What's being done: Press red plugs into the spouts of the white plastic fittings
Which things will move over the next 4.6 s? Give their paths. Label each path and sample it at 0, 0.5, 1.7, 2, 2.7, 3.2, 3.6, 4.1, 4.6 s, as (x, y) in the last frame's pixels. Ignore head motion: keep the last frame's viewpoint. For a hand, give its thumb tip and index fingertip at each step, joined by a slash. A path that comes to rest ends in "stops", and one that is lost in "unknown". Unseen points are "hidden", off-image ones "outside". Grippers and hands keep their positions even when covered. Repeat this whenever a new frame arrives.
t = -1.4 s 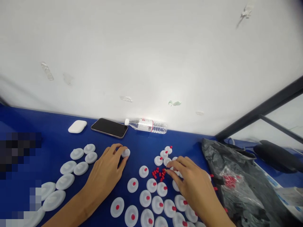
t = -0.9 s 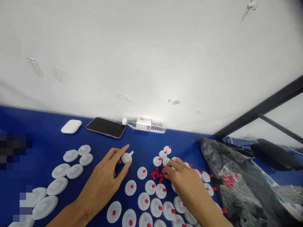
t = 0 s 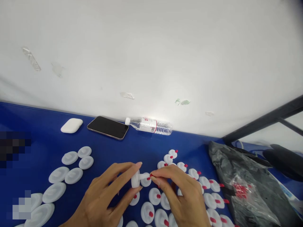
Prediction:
white plastic fitting: (137, 179) (135, 179) (140, 201) (146, 193) (151, 164) stops
white plastic fitting: (86, 163) (86, 163) (86, 163) (86, 163) (87, 157) (116, 162) (121, 161) (135, 186) (136, 196)
small red plug: (151, 175) (152, 178) hidden hidden (156, 166) (152, 161) stops
left hand: (131, 184)/(138, 167) (128, 189)/(139, 179) unknown
right hand: (155, 177)/(151, 176) (156, 176)/(151, 178) (150, 191)/(150, 206) (156, 186)/(156, 197) (160, 169)/(158, 163) (166, 175)/(161, 175) (168, 169)/(164, 170) (155, 189)/(153, 191) (151, 191)/(147, 190)

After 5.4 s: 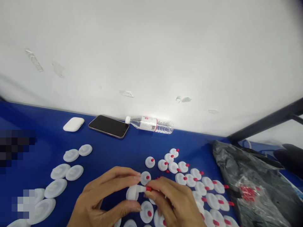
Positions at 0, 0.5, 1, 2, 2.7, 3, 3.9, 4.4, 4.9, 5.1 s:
white plastic fitting: (134, 192) (135, 199) (135, 200) (125, 165) stops
white plastic fitting: (85, 150) (85, 150) (85, 150) (85, 150) (81, 150) (79, 150) outside outside hidden hidden
small red plug: (149, 189) (148, 196) (141, 185) (129, 165) (124, 164) stops
small red plug: hidden hidden hidden hidden hidden hidden hidden (148, 217) (151, 217) (156, 225)
left hand: (141, 204)/(141, 182) (140, 211)/(143, 186) unknown
right hand: (147, 192)/(143, 193) (147, 195)/(151, 205) (149, 195)/(150, 207) (180, 169)/(177, 169) (173, 169)/(168, 172) (171, 168)/(169, 173) (156, 189)/(151, 189) (152, 196)/(151, 188) (149, 197)/(144, 188) (150, 200)/(143, 196)

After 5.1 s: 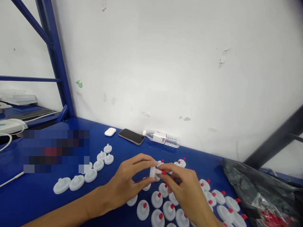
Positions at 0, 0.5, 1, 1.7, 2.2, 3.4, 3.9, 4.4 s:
white plastic fitting: (153, 172) (152, 173) (151, 167) (134, 152) (135, 149) stops
white plastic fitting: (109, 160) (109, 160) (109, 160) (109, 160) hidden (139, 156) (148, 170) (148, 171)
small red plug: (163, 172) hidden hidden (138, 149) hidden hidden (135, 145) (135, 145)
left hand: (156, 178)/(160, 164) (153, 177)/(159, 163) (150, 167)/(153, 159) (136, 154)/(134, 151) (124, 152)/(125, 144) (142, 157)/(145, 146) (152, 178)/(156, 161) (151, 178)/(156, 164)
right hand: (160, 172)/(156, 171) (164, 171)/(158, 181) (162, 168)/(158, 175) (165, 166)/(166, 179) (171, 161)/(171, 171) (173, 162)/(167, 160) (158, 168)/(158, 169) (156, 171)/(156, 171)

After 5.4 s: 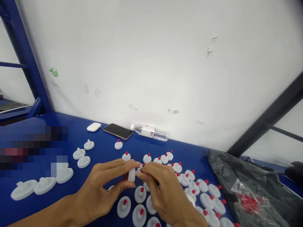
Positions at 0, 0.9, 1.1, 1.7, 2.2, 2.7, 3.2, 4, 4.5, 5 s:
white plastic fitting: (132, 174) (125, 164) stops
white plastic fitting: (89, 145) (89, 145) (89, 145) (103, 147) (112, 149) (129, 153) (132, 165) (132, 167) (132, 172) (130, 167)
small red plug: hidden hidden hidden hidden hidden (151, 156) (145, 161) (144, 164) hidden hidden
left hand: (132, 181)/(140, 165) (127, 164)/(127, 161) (120, 152)/(122, 151) (100, 146)/(105, 140) (113, 150)/(116, 146) (126, 158)/(137, 147) (129, 171)/(140, 157) (129, 171)/(139, 159) (130, 176)/(139, 162) (131, 168)/(139, 159)
right hand: (143, 171)/(148, 188) (154, 155)/(157, 169) (156, 157)/(156, 163) (158, 175)/(156, 178) (162, 165)/(158, 168) (149, 157)/(150, 158) (141, 163)/(142, 162) (141, 165)/(138, 167) (142, 169)/(145, 184) (142, 164)/(146, 181)

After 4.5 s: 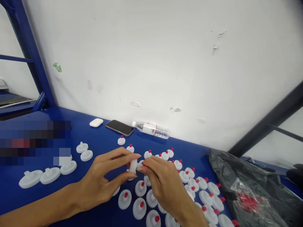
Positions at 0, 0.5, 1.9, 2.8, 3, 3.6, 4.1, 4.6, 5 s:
white plastic fitting: (134, 166) (131, 162) (121, 151) stops
white plastic fitting: (82, 148) (82, 148) hidden (127, 151) (128, 158) (131, 160) (133, 164) (132, 168) (132, 168)
small red plug: hidden hidden hidden (151, 152) (146, 159) (142, 161) hidden hidden hidden
left hand: (131, 170)/(140, 156) (132, 163)/(140, 155) (101, 145)/(109, 143) (131, 156)/(134, 140) (133, 167)/(138, 147) (136, 168)/(139, 150) (136, 171)/(142, 154) (135, 175)/(142, 158) (136, 173)/(142, 157)
right hand: (142, 164)/(146, 178) (143, 159)/(146, 176) (157, 168)/(153, 168) (153, 154)/(149, 153) (144, 161)/(144, 160) (141, 164)/(139, 163) (144, 159)/(141, 166) (144, 164)/(143, 179) (143, 163)/(142, 177)

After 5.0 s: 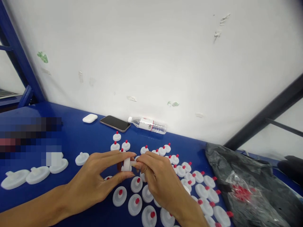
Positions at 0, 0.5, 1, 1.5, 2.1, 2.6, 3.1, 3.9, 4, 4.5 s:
white plastic fitting: (127, 165) (151, 147) (154, 154) hidden hidden hidden hidden hidden hidden hidden
white plastic fitting: (82, 159) (82, 159) hidden hidden hidden (117, 148) (122, 160) (127, 158) (127, 158) (125, 160)
small red plug: hidden hidden hidden hidden hidden (152, 148) (138, 160) stops
left hand: (131, 169)/(137, 153) (122, 148)/(130, 147) (102, 140)/(98, 140) (91, 149)/(105, 144) (107, 146)/(107, 147) (122, 151)/(124, 145) (130, 168)/(130, 153) (130, 166)/(137, 149) (130, 165)/(137, 149) (130, 168)/(137, 149)
right hand: (139, 159)/(138, 173) (158, 146)/(154, 147) (158, 158)/(153, 160) (152, 162)/(149, 163) (152, 154)/(149, 157) (152, 151)/(147, 146) (136, 161)/(135, 161) (136, 159)/(135, 158) (135, 160)/(134, 161) (142, 155)/(148, 172)

